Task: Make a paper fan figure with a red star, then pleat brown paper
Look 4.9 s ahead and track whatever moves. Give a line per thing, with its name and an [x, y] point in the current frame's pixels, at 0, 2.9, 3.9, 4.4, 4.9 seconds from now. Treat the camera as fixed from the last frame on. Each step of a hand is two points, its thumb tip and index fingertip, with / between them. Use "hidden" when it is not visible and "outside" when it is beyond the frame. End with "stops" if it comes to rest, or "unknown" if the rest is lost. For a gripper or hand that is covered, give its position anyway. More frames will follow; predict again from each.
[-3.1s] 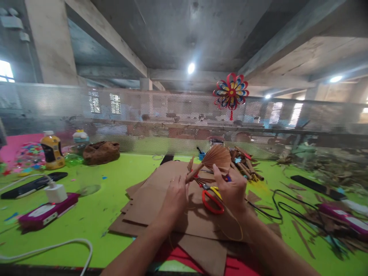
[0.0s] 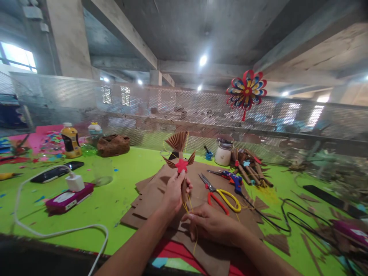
brown paper fan figure with red star: [182, 165] [241, 164] stops
left hand: [187, 172]/[186, 175] [224, 237]/[227, 235] unknown
right hand: [187, 216]/[183, 232] [241, 165]/[245, 171] [187, 242]/[184, 218] [194, 217]/[191, 215] [198, 213]/[192, 202]

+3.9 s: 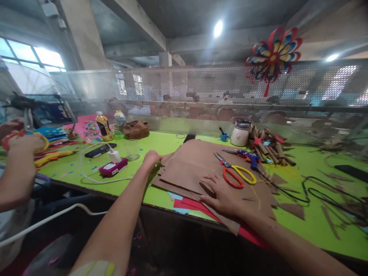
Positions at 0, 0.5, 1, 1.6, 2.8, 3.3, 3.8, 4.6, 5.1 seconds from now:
long brown paper strip: hidden hidden hidden hidden hidden [165, 159] [169, 172] [172, 185] [168, 147]
right hand: [203, 198]/[200, 182] [208, 182]/[206, 182] [212, 179]/[206, 171] [211, 184]/[205, 178] [212, 181]/[206, 175] [205, 188]/[200, 175] [209, 180]/[201, 175] [205, 183]/[194, 173] [199, 184]/[197, 177]

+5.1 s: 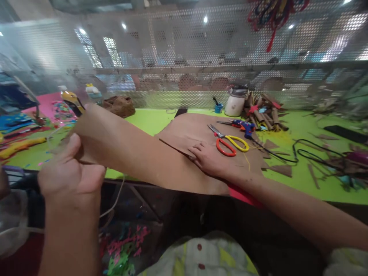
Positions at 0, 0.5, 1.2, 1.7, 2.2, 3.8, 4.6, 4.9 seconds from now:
long brown paper strip: [150, 123] [138, 79] [194, 136] [200, 159] hidden [218, 197] [212, 183] [210, 178]
right hand: [191, 159]/[188, 152] [193, 159]/[189, 160] [216, 125]/[212, 130] unknown

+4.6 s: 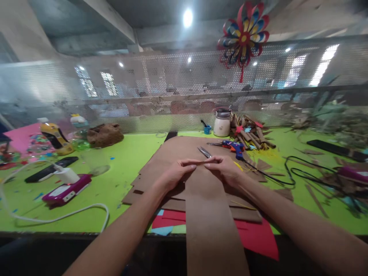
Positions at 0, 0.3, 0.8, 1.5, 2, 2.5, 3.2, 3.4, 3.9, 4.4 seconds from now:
long brown paper strip: [210, 224] [207, 218] [207, 226] [208, 231] [210, 231] [214, 230] [215, 228] stops
right hand: [206, 167]/[205, 164] [206, 167]/[205, 164] [207, 168]/[206, 166] [205, 171]/[204, 169] [205, 171]/[205, 172] [206, 172]/[206, 173] [203, 171]/[205, 172] [203, 171]/[206, 172] [203, 173]/[204, 172] [205, 171]/[207, 174]

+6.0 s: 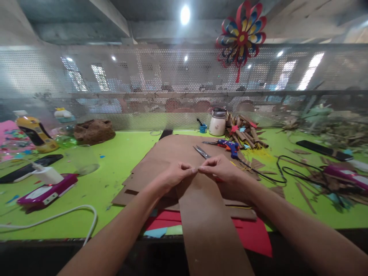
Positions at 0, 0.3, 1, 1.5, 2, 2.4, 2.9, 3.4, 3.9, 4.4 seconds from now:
long brown paper strip: [209, 225] [213, 224] [206, 219] [205, 220] [206, 221] [211, 244] [216, 254] [214, 247] [211, 239] [211, 238]
left hand: [200, 171]/[200, 177] [198, 170]/[198, 175] [197, 165]/[202, 165] [196, 166]/[197, 172] [198, 168]/[190, 178] [200, 170]/[190, 180] stops
right hand: [199, 170]/[202, 175] [202, 166]/[208, 172] [203, 165]/[202, 169] [202, 169]/[200, 173] [202, 170]/[201, 175] [204, 172]/[205, 177] [203, 171]/[206, 176] [201, 172]/[207, 180] [202, 171]/[208, 179] [201, 173]/[205, 178]

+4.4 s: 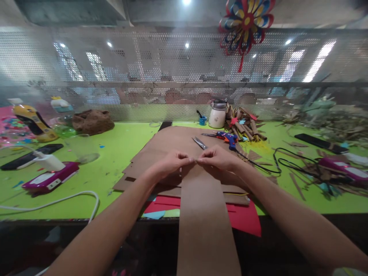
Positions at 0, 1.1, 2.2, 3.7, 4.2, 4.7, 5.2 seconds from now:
long brown paper strip: [205, 220] [203, 203] [201, 216] [233, 218] [210, 215] [193, 212] [204, 234]
left hand: [195, 160]/[190, 169] [195, 163]/[191, 168] [187, 163]/[184, 167] [185, 155]/[185, 154] unknown
right hand: [197, 162]/[202, 168] [197, 164]/[200, 168] [203, 163]/[210, 168] [207, 141]/[206, 145] unknown

